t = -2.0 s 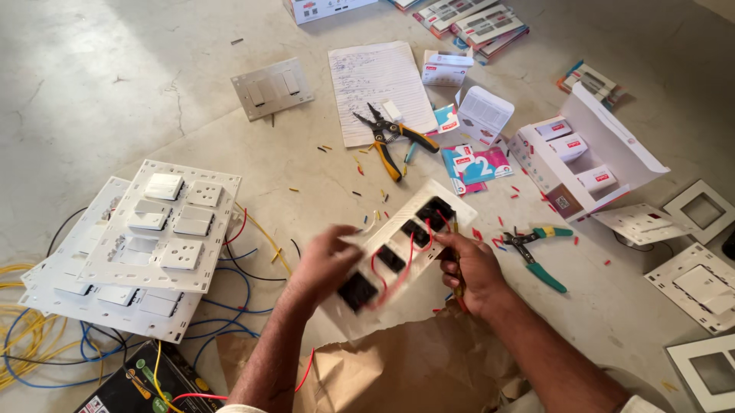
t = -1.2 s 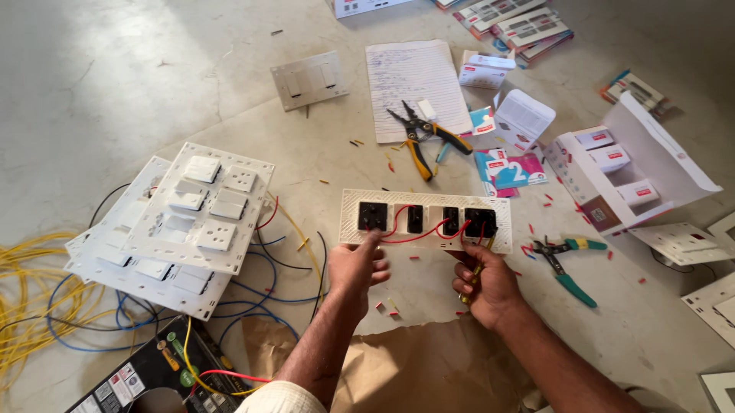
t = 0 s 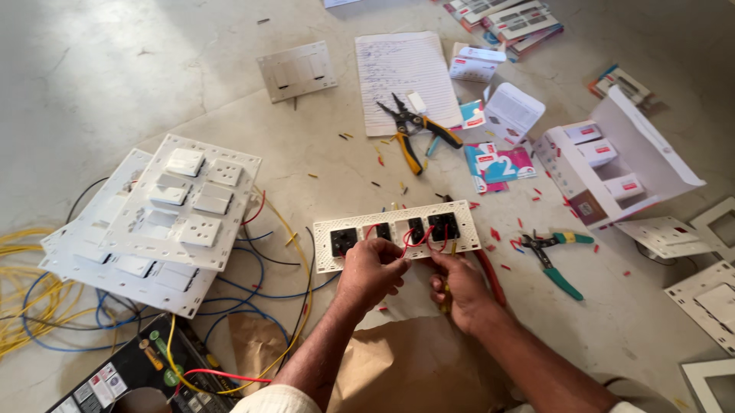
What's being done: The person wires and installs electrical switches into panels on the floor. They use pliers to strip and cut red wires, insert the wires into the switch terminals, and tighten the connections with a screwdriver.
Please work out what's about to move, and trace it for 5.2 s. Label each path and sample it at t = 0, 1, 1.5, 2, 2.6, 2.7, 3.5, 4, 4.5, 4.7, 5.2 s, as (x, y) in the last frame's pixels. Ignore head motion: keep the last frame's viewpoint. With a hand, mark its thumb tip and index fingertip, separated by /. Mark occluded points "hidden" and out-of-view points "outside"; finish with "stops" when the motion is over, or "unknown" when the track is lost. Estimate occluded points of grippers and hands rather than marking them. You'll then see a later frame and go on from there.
long white switch panel with red wires: (396, 235) (394, 239) (381, 232) (376, 235) (380, 240) (377, 242) (377, 242) (375, 240) (377, 247) (379, 246) (383, 245)
yellow screwdriver: (448, 281) (414, 272) hidden hidden (473, 317) (473, 311) (452, 310) stops
red-handled pliers: (487, 271) (487, 271) (487, 271) (487, 271) (487, 271) (487, 271) (464, 242) (480, 241) (490, 241) stops
left hand: (408, 261)/(401, 259) (397, 268)/(396, 254) (384, 258)/(382, 243) (383, 259)/(379, 256) (386, 256)/(386, 241) (388, 254)/(390, 239) (397, 257)/(382, 258) (395, 258)/(381, 259) (399, 266)/(388, 262) (399, 258)/(390, 250) (406, 262)/(397, 263)
right hand: (435, 251)/(430, 258) (414, 263)/(430, 261) (418, 282)/(409, 237) (418, 268)/(415, 251) (447, 282)/(460, 275) (447, 272)/(459, 268) (464, 267)/(477, 228) (484, 271)/(498, 232) (436, 272)/(423, 231) (437, 262)/(432, 223) (437, 243)/(438, 231)

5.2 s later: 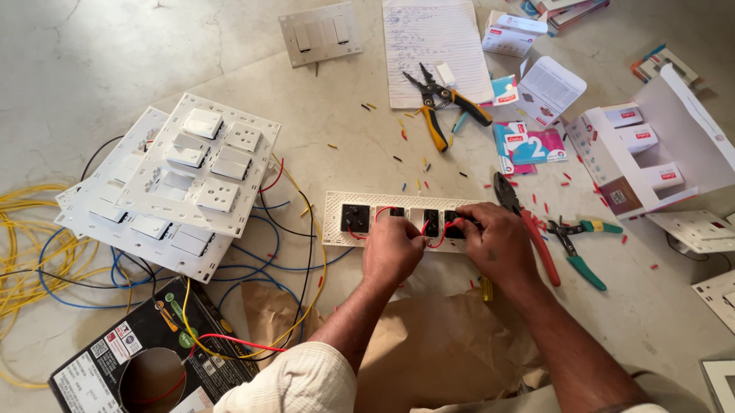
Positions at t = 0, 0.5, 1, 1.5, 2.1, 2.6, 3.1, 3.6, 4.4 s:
long white switch panel with red wires: (404, 221) (405, 214) (409, 217) (410, 218) (431, 199) (426, 187) (431, 189) (228, 187) (150, 267)
left hand: (427, 239)/(416, 240) (416, 225)/(413, 224) (372, 215)/(368, 217) (364, 203)/(325, 194) (335, 169)/(343, 181) (347, 174)/(327, 148) (361, 197)/(365, 168) (245, 171)/(245, 187) (349, 171)/(347, 170)
right hand: (460, 223)/(462, 210) (455, 242)/(454, 208) (462, 237)/(455, 206) (463, 244)/(493, 197) (470, 219)/(492, 195) (490, 198)/(486, 192) (501, 194)/(495, 199) (515, 182)/(506, 193) outside

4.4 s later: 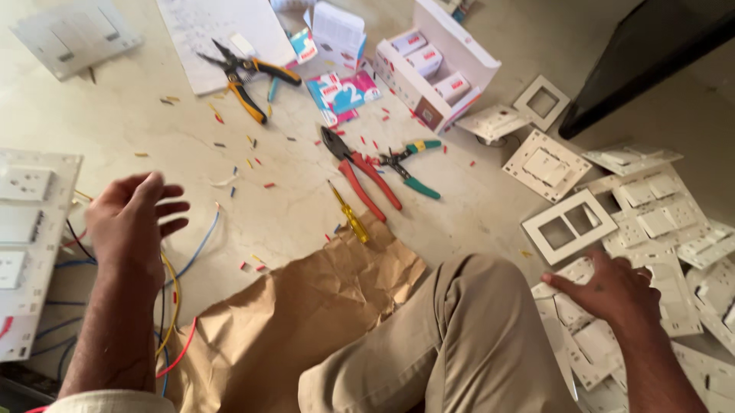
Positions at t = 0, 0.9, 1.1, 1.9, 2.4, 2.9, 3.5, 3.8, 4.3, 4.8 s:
square white switch panel: (580, 301) (517, 203) (349, 191) (336, 244) (314, 262) (301, 260) (310, 255) (304, 257) (303, 246) (302, 249)
left hand: (155, 178)/(157, 178) (244, 186)/(251, 193) (266, 187)/(285, 201) (320, 238)/(312, 228) (281, 246)/(287, 241) (272, 230)/(280, 239) (301, 241)/(296, 235) (274, 225)/(284, 239) (287, 228)/(288, 225) (280, 221)/(285, 227)
right hand: (546, 280)/(590, 253) (519, 164)/(543, 159) (383, 115)/(393, 116) (352, 236)/(342, 219) (319, 258)/(314, 236) (315, 213)/(309, 237) (315, 216)/(312, 221) (312, 223)/(309, 225) (305, 229)/(307, 219) (313, 205)/(310, 219)

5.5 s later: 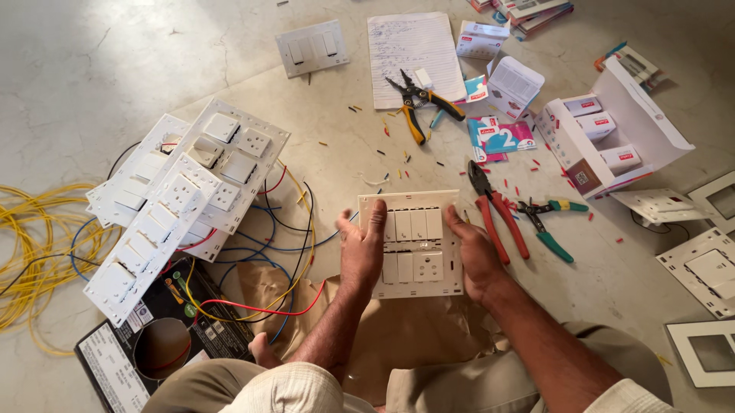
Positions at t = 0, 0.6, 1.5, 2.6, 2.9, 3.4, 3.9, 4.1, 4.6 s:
square white switch panel: (411, 244) (410, 228) (429, 243) (416, 245) (419, 245) (414, 244) stops
long red wire: (264, 310) (264, 310) (264, 310) (264, 310) (264, 310) (264, 310) (301, 351) (288, 368) (360, 282)
left hand: (385, 205)/(352, 213) (380, 195)/(424, 204) (386, 240)/(380, 197) (384, 240)/(381, 218) (381, 238)/(375, 209) (351, 227)/(361, 209) (265, 334)/(268, 329) (283, 333)/(281, 328) (336, 241)/(329, 242)
right hand: (452, 209)/(428, 219) (429, 237)/(421, 201) (462, 217)/(460, 207) (453, 226)/(444, 217) (448, 230)/(455, 211) (442, 228)/(444, 224) (434, 231)/(434, 229) (436, 231)/(436, 229) (425, 234)/(410, 222)

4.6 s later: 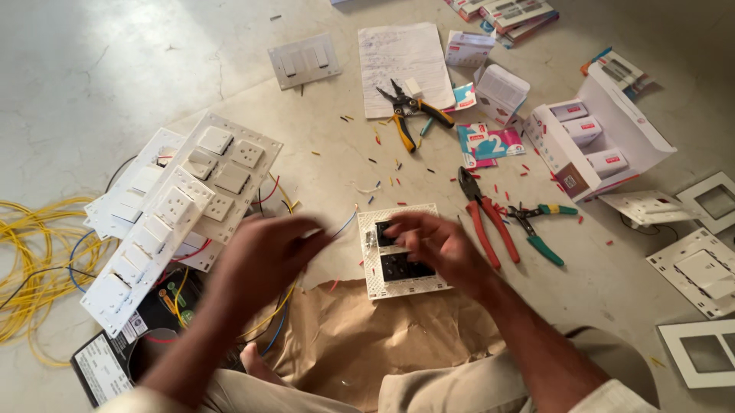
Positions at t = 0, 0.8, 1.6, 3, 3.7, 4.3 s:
red-handled pliers: (483, 212) (483, 212) (483, 212) (466, 196) (401, 238) (403, 234)
long red wire: (333, 285) (232, 215) (320, 288) (215, 230) (211, 240) (212, 241)
left hand: (321, 245)/(315, 246) (225, 37)/(216, 82) (368, 229)/(383, 220) (361, 218)/(368, 220) (367, 219)/(366, 224) (379, 212)/(379, 222)
right hand: (410, 238)/(396, 226) (454, 203)/(440, 206) (391, 236)/(382, 225) (471, 191)/(454, 197) (398, 270)/(395, 259) (398, 262)/(405, 259)

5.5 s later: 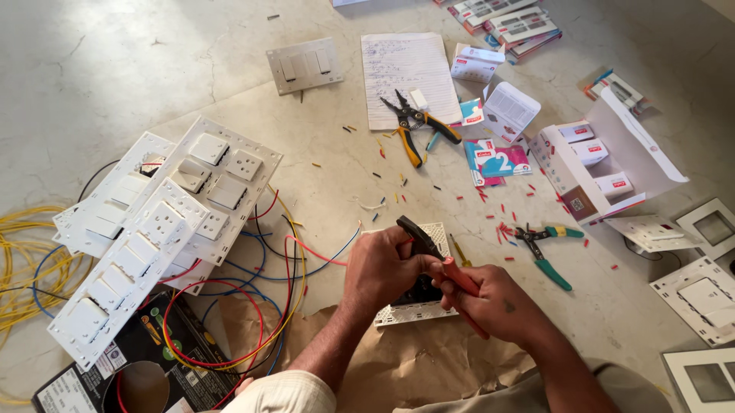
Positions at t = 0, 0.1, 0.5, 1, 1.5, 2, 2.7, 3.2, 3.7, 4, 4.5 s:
yellow screwdriver: (462, 255) (462, 255) (462, 255) (462, 255) (453, 268) (500, 262) (410, 217) (431, 246) (437, 233) (426, 221) (413, 225)
red-handled pliers: (444, 264) (443, 263) (472, 231) (489, 237) stops
left hand: (437, 263)/(402, 261) (433, 259)/(394, 260) (404, 218)/(378, 226) (408, 230)/(403, 229) (399, 275)/(389, 246) (396, 267)/(399, 267) (394, 256)/(383, 260) (363, 234)/(361, 248) (376, 246)/(365, 256) (392, 249)/(393, 248) (397, 254)/(399, 255)
right hand: (444, 287)/(443, 298) (444, 292)/(440, 304) (469, 254)/(475, 261) (468, 274)/(478, 256) (452, 283)/(457, 274) (432, 266)/(437, 258) (412, 258)/(414, 252) (429, 268)/(441, 265) (434, 258)/(451, 257) (415, 257)/(417, 237) (410, 260)/(414, 251)

